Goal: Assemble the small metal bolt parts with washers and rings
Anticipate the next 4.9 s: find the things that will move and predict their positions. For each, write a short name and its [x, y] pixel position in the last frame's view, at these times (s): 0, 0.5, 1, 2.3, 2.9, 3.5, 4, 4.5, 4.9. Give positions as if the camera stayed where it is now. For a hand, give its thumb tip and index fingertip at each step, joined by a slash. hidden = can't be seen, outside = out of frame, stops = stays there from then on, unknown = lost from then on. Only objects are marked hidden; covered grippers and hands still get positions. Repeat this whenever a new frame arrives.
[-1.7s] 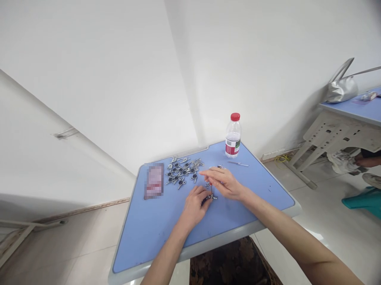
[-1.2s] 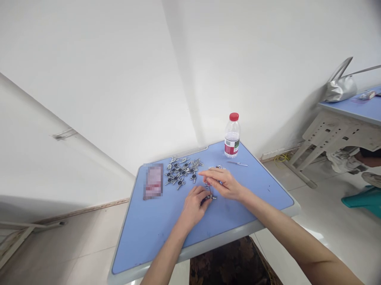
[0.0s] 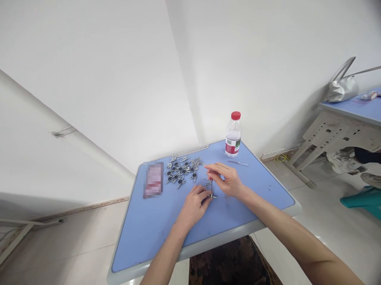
right hand: [212, 174]/[204, 168] [209, 178]/[202, 174] [207, 182]/[200, 179] [205, 179]/[202, 174] [207, 177]/[203, 171] [209, 176]/[202, 169] [211, 173]/[204, 166] [211, 174]/[204, 167] [207, 180]/[200, 174]

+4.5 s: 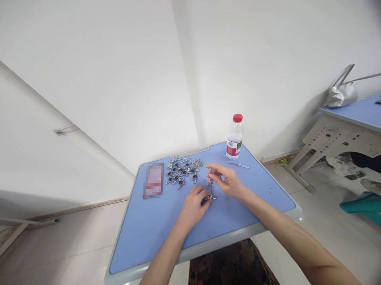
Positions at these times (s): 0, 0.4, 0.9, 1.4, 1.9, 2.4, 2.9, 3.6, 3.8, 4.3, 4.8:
right hand: [212, 175]/[205, 168] [209, 181]/[202, 175] [207, 182]/[201, 174] [210, 179]/[201, 168] stops

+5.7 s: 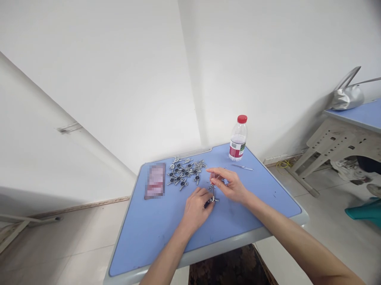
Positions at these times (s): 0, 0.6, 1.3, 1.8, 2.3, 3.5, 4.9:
left hand: [212, 201]/[214, 202] [212, 201]/[215, 201] [212, 200]/[215, 200] [213, 200]/[216, 200] [219, 203]/[222, 202] [216, 201]/[220, 198] [217, 200]/[220, 197]
right hand: [213, 180]/[206, 172] [214, 179]/[205, 172] [212, 178]/[206, 173] [210, 181]/[204, 174] [214, 177]/[208, 165] [216, 180]/[211, 179] [217, 181]/[206, 176]

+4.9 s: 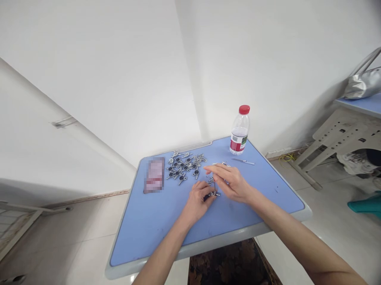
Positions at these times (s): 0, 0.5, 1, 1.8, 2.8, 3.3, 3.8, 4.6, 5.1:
small red-handled screwdriver: [214, 182] [216, 182] [215, 179] [215, 179] [213, 182] [213, 181] [212, 182] [213, 180] [208, 175]
right hand: [215, 177]/[203, 171] [213, 175]/[209, 174] [215, 174]/[205, 166] [213, 176]/[205, 167] [208, 179]/[203, 175] [212, 175]/[205, 169] [212, 177]/[201, 170] [211, 178]/[204, 175] [200, 168]/[197, 161]

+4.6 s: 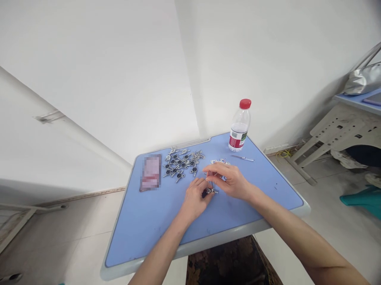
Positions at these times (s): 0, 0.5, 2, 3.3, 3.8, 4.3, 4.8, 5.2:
small red-handled screwdriver: [212, 179] [207, 173] [209, 175] [209, 181] [209, 179] [208, 178] [210, 179] [211, 178]
right hand: [210, 177]/[202, 173] [199, 167]/[195, 158] [209, 171]/[198, 169] [206, 181]/[200, 179] [209, 175]/[202, 177] [208, 172]/[200, 170] [208, 171]/[206, 172] [204, 172]/[217, 176]

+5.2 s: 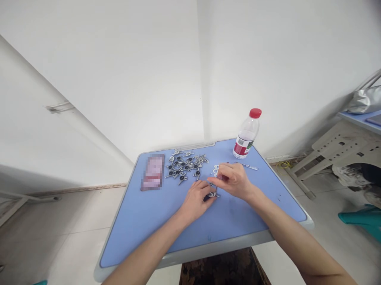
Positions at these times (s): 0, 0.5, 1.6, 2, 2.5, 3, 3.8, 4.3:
small red-handled screwdriver: [217, 184] [215, 181] [224, 175] [224, 177] [226, 179] [226, 179] [220, 181] [216, 181]
left hand: [215, 196]/[218, 193] [214, 197]/[216, 195] [211, 193]/[212, 187] [210, 197]/[212, 190] [211, 201]/[213, 194] [211, 199]/[213, 194] [215, 198]/[216, 196] [215, 198]/[216, 195]
right hand: [210, 176]/[223, 182] [209, 175]/[213, 178] [232, 154]/[232, 166] [234, 154]/[234, 168] [235, 159]/[234, 171] [238, 159]/[236, 171] [217, 171]/[222, 179] [210, 177]/[214, 182]

